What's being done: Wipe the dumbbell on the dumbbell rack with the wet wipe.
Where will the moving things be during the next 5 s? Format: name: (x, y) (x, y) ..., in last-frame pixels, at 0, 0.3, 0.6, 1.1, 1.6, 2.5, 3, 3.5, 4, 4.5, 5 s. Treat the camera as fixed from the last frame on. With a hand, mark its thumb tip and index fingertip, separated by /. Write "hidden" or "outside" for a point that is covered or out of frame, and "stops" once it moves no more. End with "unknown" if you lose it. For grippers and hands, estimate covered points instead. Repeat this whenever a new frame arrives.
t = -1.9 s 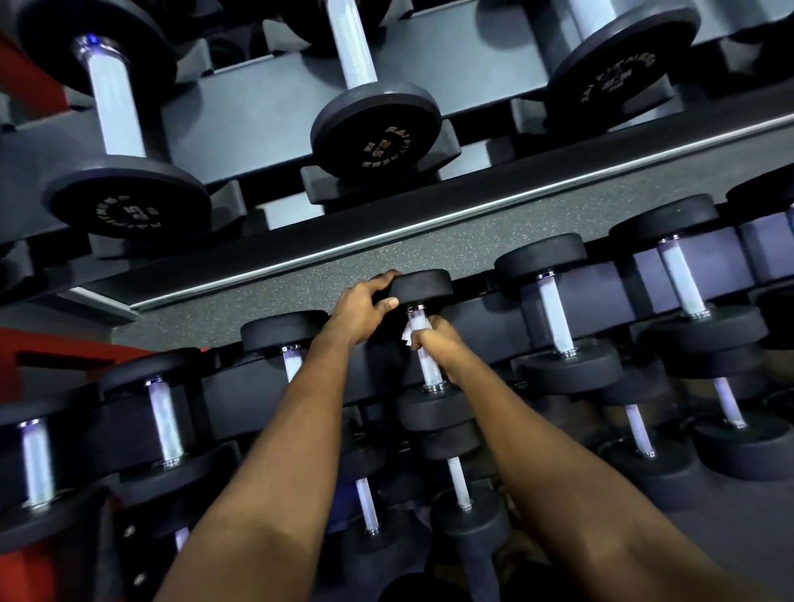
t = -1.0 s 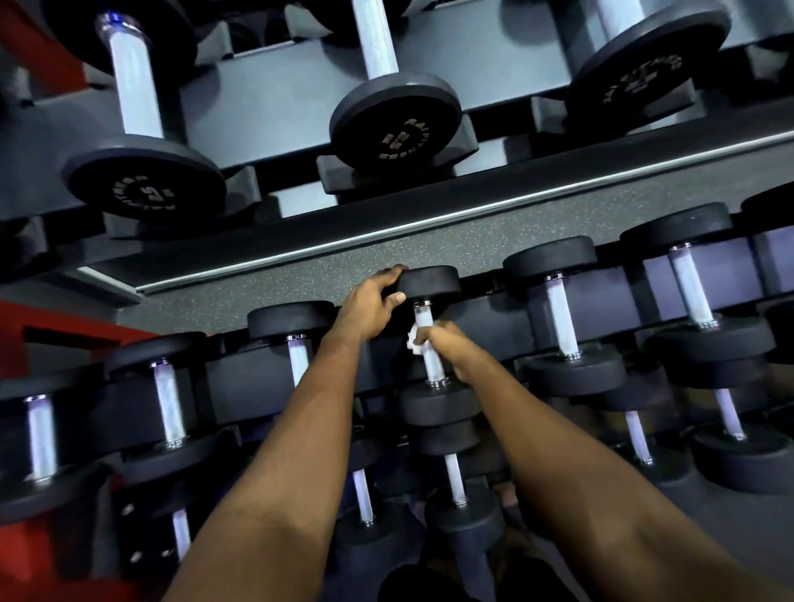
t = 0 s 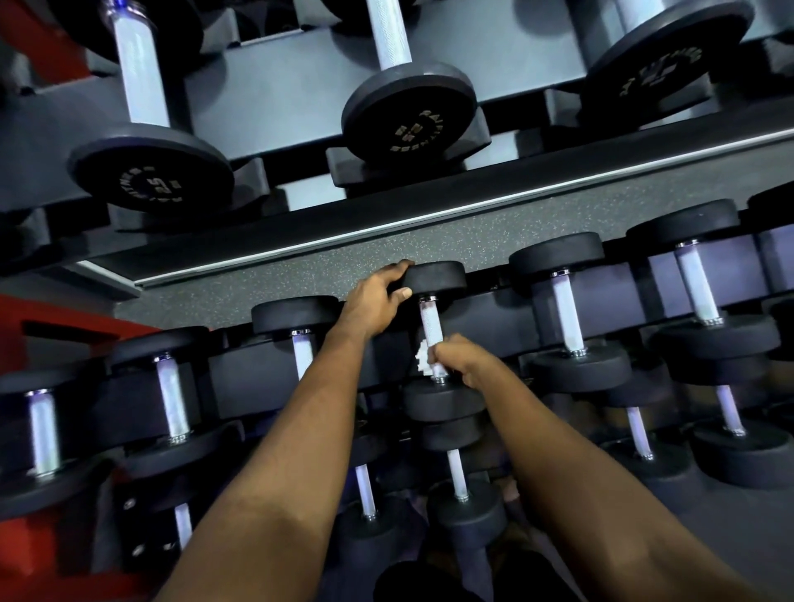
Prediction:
white wet wipe: (424, 357) (419, 351) (421, 347) (437, 348) (455, 348) (403, 413) (338, 389) (320, 403) (320, 400) (317, 398) (313, 401)
left hand: (408, 290)/(407, 260) (406, 291)/(407, 259) (405, 289)/(405, 258) (404, 288)/(404, 258) (402, 306)/(398, 273) (315, 414)/(320, 385) (254, 399)/(260, 382) (281, 427)/(278, 410) stops
right hand: (429, 360)/(425, 356) (416, 349)/(418, 350) (419, 344)/(423, 346) (425, 361)/(443, 354) (464, 359)/(459, 339) (412, 418)/(406, 408) (345, 401)/(344, 382) (314, 405)/(316, 402) (317, 405)/(316, 399) (314, 405)/(312, 403) (309, 406)/(312, 402)

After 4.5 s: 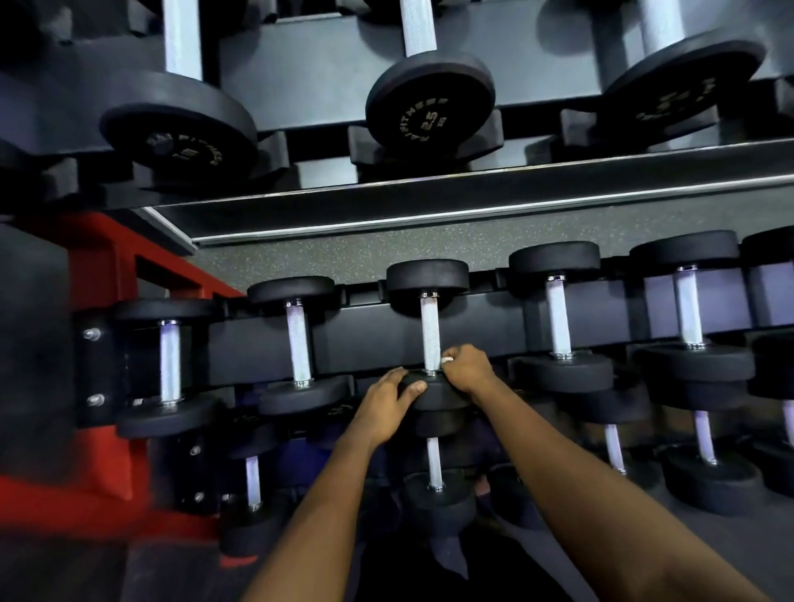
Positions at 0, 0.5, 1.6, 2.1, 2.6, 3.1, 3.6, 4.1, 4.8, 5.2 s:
white wet wipe: (447, 360) (446, 361) (412, 373) (416, 373) (420, 373) (424, 373) (448, 360) (460, 315) (436, 302) (437, 302)
left hand: (420, 385)/(403, 370) (420, 384)/(399, 367) (429, 392)/(390, 374) (428, 393)/(390, 375) (427, 391)/(389, 375) (427, 393)/(389, 375) (428, 391)/(390, 375) (404, 328)/(394, 307) (395, 286)/(411, 256) (397, 287)/(410, 257)
right hand: (447, 366)/(438, 365) (446, 365)/(441, 363) (418, 361)/(416, 357) (421, 361)/(414, 353) (418, 365)/(410, 356) (436, 371)/(420, 372) (466, 352)/(452, 350) (465, 318)/(463, 315) (436, 304)/(433, 303) (445, 303)/(435, 304)

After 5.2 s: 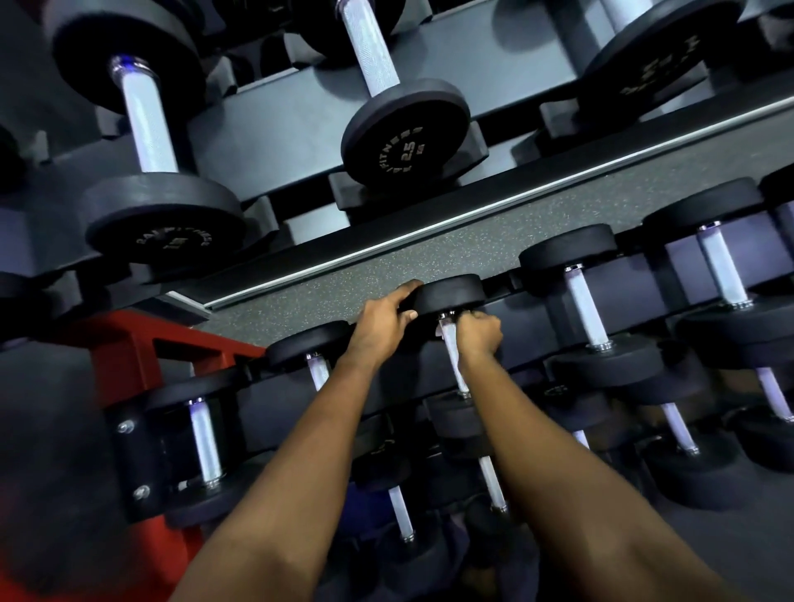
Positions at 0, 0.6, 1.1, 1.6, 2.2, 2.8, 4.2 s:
white wet wipe: (457, 321) (459, 320) (464, 323) (450, 345) (436, 336) (452, 324) (454, 364)
left hand: (412, 315)/(418, 282) (411, 316)/(417, 282) (413, 322)/(412, 284) (444, 356)/(447, 336) (438, 351)/(435, 349) (451, 331)/(447, 333) (440, 359)/(444, 358)
right hand: (464, 320)/(455, 323) (457, 323)/(453, 324) (466, 321)/(462, 323) (464, 347)/(468, 337) (491, 315)/(463, 275) (511, 306)/(463, 279) (493, 335)/(474, 329)

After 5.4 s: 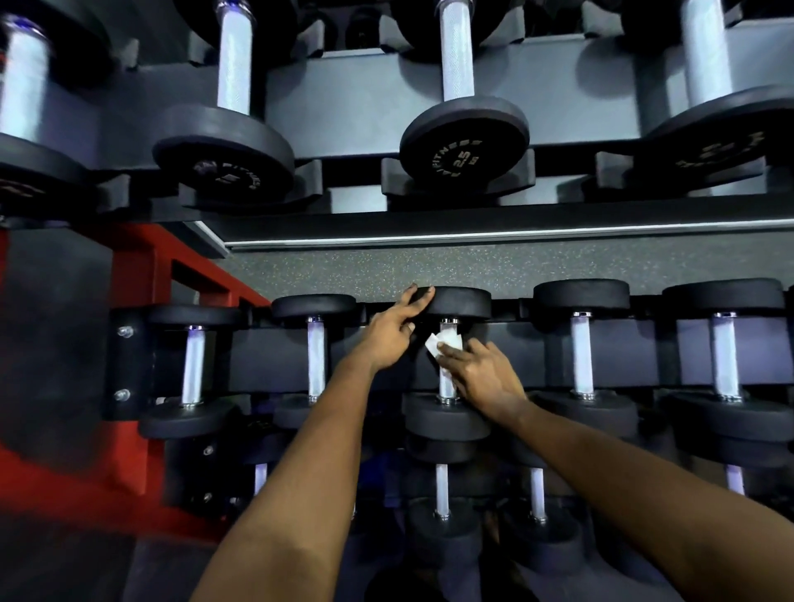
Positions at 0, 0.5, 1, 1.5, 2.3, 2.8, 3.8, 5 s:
white wet wipe: (443, 345) (451, 331) (438, 374) (442, 344) (459, 336) (457, 360) (436, 341) (450, 339)
left hand: (403, 329)/(430, 289) (407, 332)/(430, 289) (417, 315)/(428, 286) (423, 313)/(430, 282) stops
right hand: (450, 378)/(442, 363) (454, 357)/(450, 343) (459, 396)/(443, 393) (456, 365)/(442, 361) (454, 359)/(450, 342) (459, 365)/(451, 361) (430, 335)/(434, 333) (441, 347)/(447, 341)

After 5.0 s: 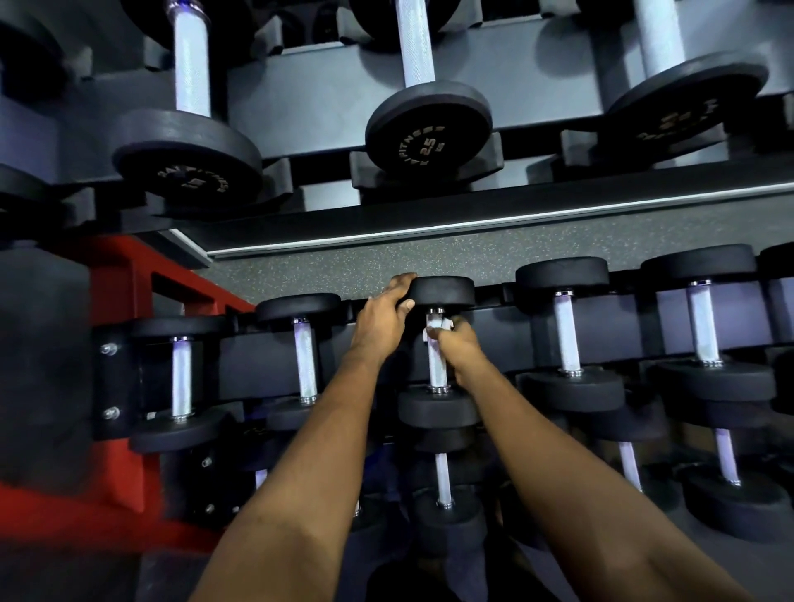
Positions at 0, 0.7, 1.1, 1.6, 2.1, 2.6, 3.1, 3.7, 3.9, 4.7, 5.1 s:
white wet wipe: (437, 328) (455, 363) (464, 364) (456, 407) (378, 431) (316, 408) (333, 377) (316, 378) (312, 381) stops
left hand: (407, 302)/(412, 271) (399, 318)/(403, 294) (392, 339)/(398, 324) (380, 410)/(384, 388) (299, 425)/(305, 403) (229, 398)/(241, 380) (265, 401)/(268, 391) (270, 410)/(271, 402) stops
right hand: (428, 337)/(433, 330) (471, 368)/(457, 357) (474, 366)/(465, 362) (457, 402)/(467, 397) (375, 426)/(377, 417) (318, 409)/(325, 403) (327, 377)/(334, 375) (315, 385)/(310, 382) (310, 388)/(304, 395) (310, 386)/(318, 386) (306, 391)/(319, 387)

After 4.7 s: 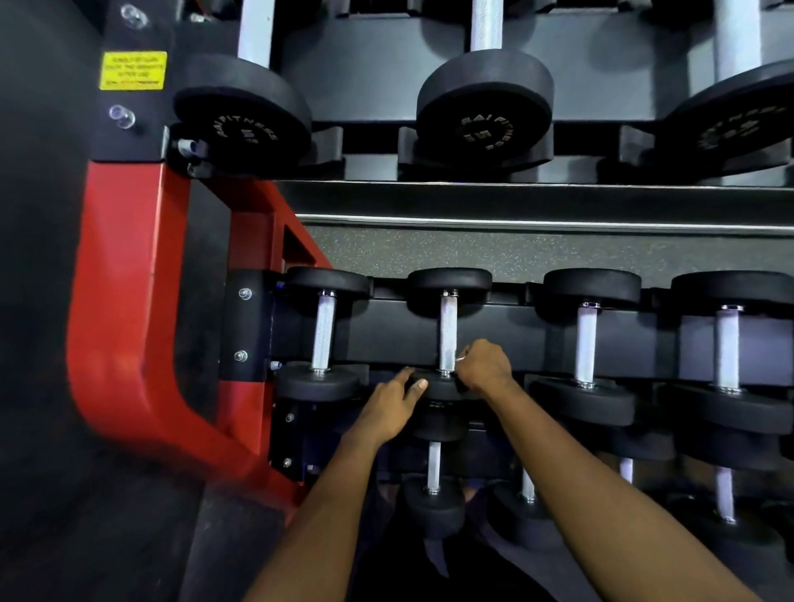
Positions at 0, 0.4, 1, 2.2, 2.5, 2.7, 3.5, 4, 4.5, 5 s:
white wet wipe: (460, 357) (458, 360) hidden (433, 364) (451, 365) (463, 368) (437, 363) (470, 357) (463, 296) (464, 301)
left hand: (422, 383)/(410, 369) (422, 383)/(410, 369) (422, 384)/(406, 369) (422, 387)/(403, 371) (422, 388)/(404, 372) (422, 388)/(402, 373) (421, 387)/(403, 373) (420, 380)/(405, 372) (424, 284)/(431, 266) (425, 280)/(432, 269)
right hand: (462, 361)/(464, 362) (459, 365)/(465, 363) (457, 368)/(466, 364) (453, 370)/(431, 371) (471, 373)/(453, 374) (485, 375)/(468, 375) (454, 367)/(446, 366) (483, 355)/(463, 352) (450, 304)/(455, 299) (433, 302)/(441, 298)

